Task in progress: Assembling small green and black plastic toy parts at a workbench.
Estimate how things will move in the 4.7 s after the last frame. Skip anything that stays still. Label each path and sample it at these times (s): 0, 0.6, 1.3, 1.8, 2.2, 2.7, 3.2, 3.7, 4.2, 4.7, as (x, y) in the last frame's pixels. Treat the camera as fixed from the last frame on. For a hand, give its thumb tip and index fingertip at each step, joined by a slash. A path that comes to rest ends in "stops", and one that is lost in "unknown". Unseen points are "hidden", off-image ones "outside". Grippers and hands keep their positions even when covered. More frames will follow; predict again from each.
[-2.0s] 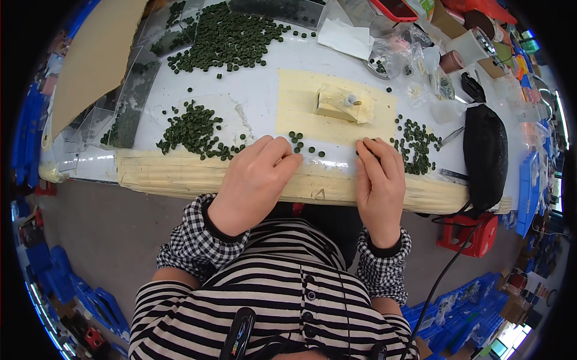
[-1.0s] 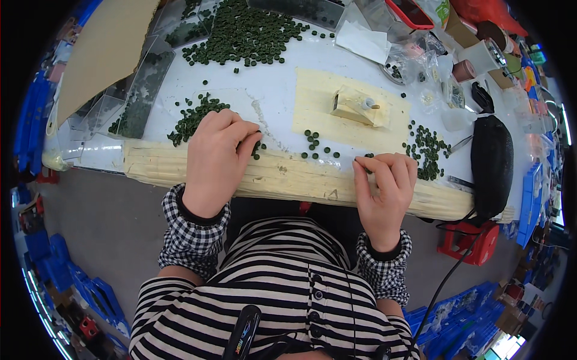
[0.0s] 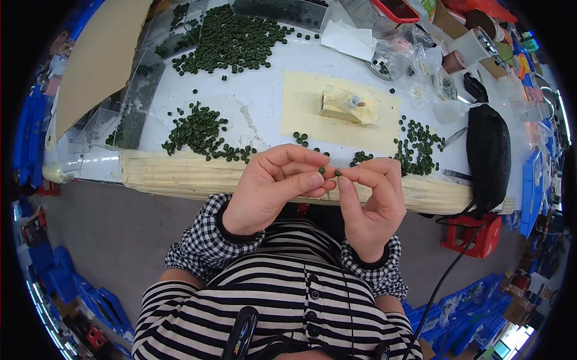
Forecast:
small dark green round toy part: (322, 170) (323, 172) (329, 174) (328, 177) (327, 177) (328, 178) (325, 177) (303, 160) (283, 145) (283, 145)
small dark green plastic cap: (338, 173) (326, 172) hidden hidden hidden hidden hidden hidden hidden hidden
left hand: (313, 175)/(327, 158) (315, 181)/(324, 165) (318, 178)/(324, 168) (316, 183)/(323, 169) (315, 184)/(323, 170) (314, 182)/(323, 172) (310, 181)/(318, 172) (277, 148)/(283, 140) (240, 149)/(237, 142) (261, 141)/(257, 136)
right hand: (339, 181)/(344, 172) (330, 186)/(331, 174) (331, 191)/(333, 175) (328, 195)/(329, 177) (327, 195)/(329, 178) (327, 195)/(329, 178) (332, 191)/(334, 174) (356, 170)/(361, 166) (359, 166)/(366, 166) (354, 175)/(356, 175)

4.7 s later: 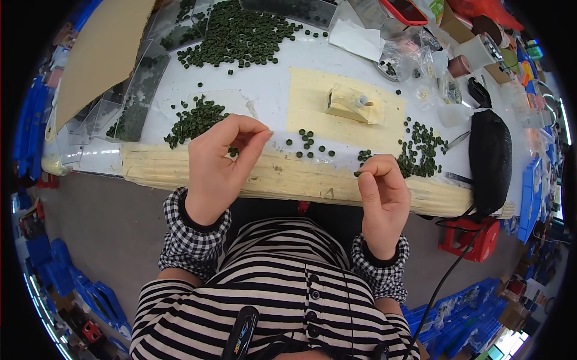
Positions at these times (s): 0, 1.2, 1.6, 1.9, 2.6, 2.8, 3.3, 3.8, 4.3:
small dark green plastic cap: (358, 174) (341, 169) (343, 169) (343, 169) hidden hidden hidden hidden hidden
left hand: (267, 138)/(263, 132) (325, 181)/(330, 163) (325, 185)/(333, 167) (326, 184)/(335, 168) (326, 177)/(335, 161) stops
right hand: (359, 175)/(361, 175) (342, 172)/(348, 170) (344, 173)/(348, 170) (344, 177)/(346, 168) (341, 186)/(346, 169) (339, 188)/(343, 169) stops

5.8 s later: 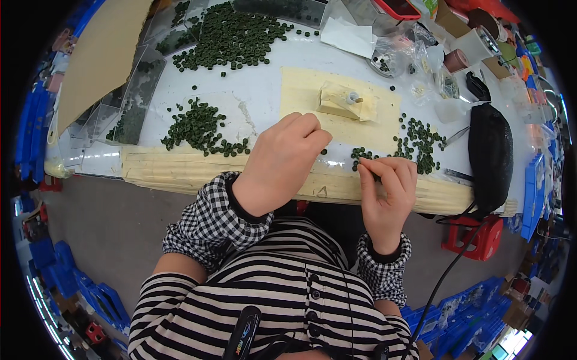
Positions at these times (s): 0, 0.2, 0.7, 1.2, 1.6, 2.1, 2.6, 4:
small dark green round toy part: hidden hidden hidden hidden hidden (316, 161) (320, 166) (328, 170)
small dark green plastic cap: hidden hidden hidden (349, 162) (344, 167) (343, 171) (339, 169) hidden
left hand: (315, 146)/(324, 138) (311, 143)/(323, 135) (250, 148)/(248, 141) (248, 150)/(249, 141) (297, 166)/(309, 163) (301, 158)/(319, 150) (311, 172)/(320, 156) (317, 176)/(323, 163)
right hand: (364, 168)/(368, 163) (360, 165)/(365, 161) (357, 160)/(363, 158) (349, 170)/(351, 150) (344, 177)/(345, 157) (340, 177)/(341, 163) (337, 180)/(339, 165) (332, 187)/(335, 170)

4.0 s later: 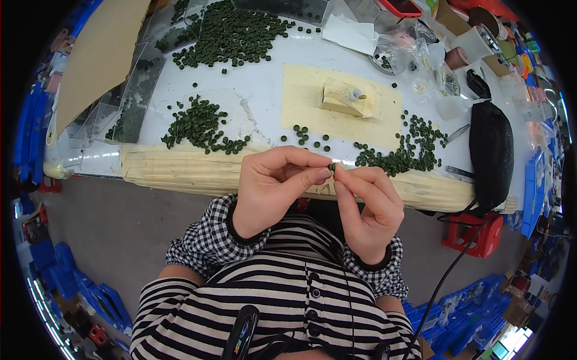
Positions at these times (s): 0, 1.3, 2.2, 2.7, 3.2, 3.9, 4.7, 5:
small dark green round toy part: (332, 167) (330, 173) (281, 131) stops
small dark green round toy part: hidden hidden hidden hidden hidden (227, 113) (293, 144) (318, 157)
small dark green plastic cap: hidden hidden hidden hidden (348, 151) (343, 156) (346, 163) (342, 164)
left hand: (320, 173)/(327, 160) (317, 181)/(325, 168) (272, 133)/(277, 125) (245, 141)/(244, 133) (238, 157)/(252, 141) (217, 121)/(223, 99) (304, 161)/(317, 147) (309, 160)/(321, 147)
right hand: (336, 184)/(339, 166) (332, 192)/(334, 171) (364, 149)/(368, 145) (357, 153)/(361, 150) (347, 158)/(351, 147) (346, 163)/(348, 154) (348, 172)/(346, 160) (345, 172)/(343, 161)

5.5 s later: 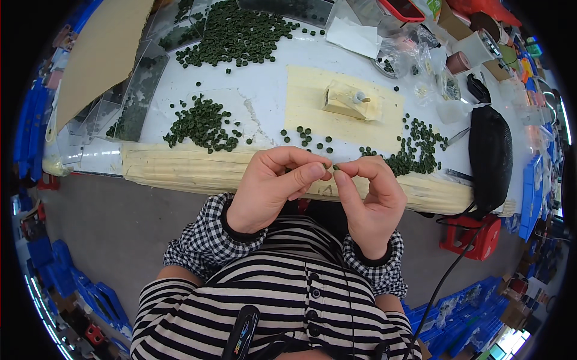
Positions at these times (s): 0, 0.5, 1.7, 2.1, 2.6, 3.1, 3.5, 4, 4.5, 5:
left hand: (315, 168)/(326, 162) (322, 165)/(332, 162) (321, 171)/(327, 155) (320, 175)/(328, 161) (317, 177)/(328, 165) (315, 182)/(323, 171) (315, 184)/(323, 173) (318, 178)/(327, 168) (313, 168)/(320, 158) (275, 127)/(288, 114)
right hand: (337, 175)/(343, 166) (335, 173)/(340, 164) (334, 185)/(337, 166) (332, 188)/(336, 167) (330, 192)/(332, 172) (330, 193)/(334, 174) (327, 194)/(331, 176) (344, 184)/(349, 166) (366, 157)/(370, 147) (361, 160)/(366, 157)

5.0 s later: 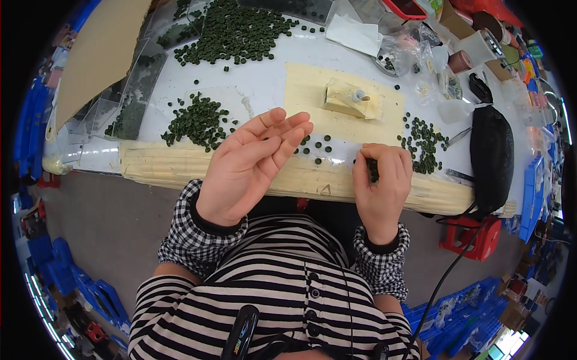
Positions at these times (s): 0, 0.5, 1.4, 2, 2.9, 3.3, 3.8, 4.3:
small dark green round toy part: hidden hidden (322, 161) (327, 167) (329, 164) (331, 166) stops
small dark green plastic cap: hidden (359, 157) (349, 169) (336, 166) hidden hidden hidden hidden
left hand: (273, 125)/(286, 112) (289, 133)/(323, 135) (308, 163)/(326, 148) (317, 172)/(330, 155) (318, 172)/(330, 154) (319, 173)/(328, 157) stops
right hand: (361, 159)/(366, 156) (357, 167)/(362, 151) (348, 178)/(350, 165) (338, 176)/(343, 168) (335, 181)/(336, 166) (332, 184)/(336, 166) (334, 187)/(335, 169) (332, 189)/(335, 168)

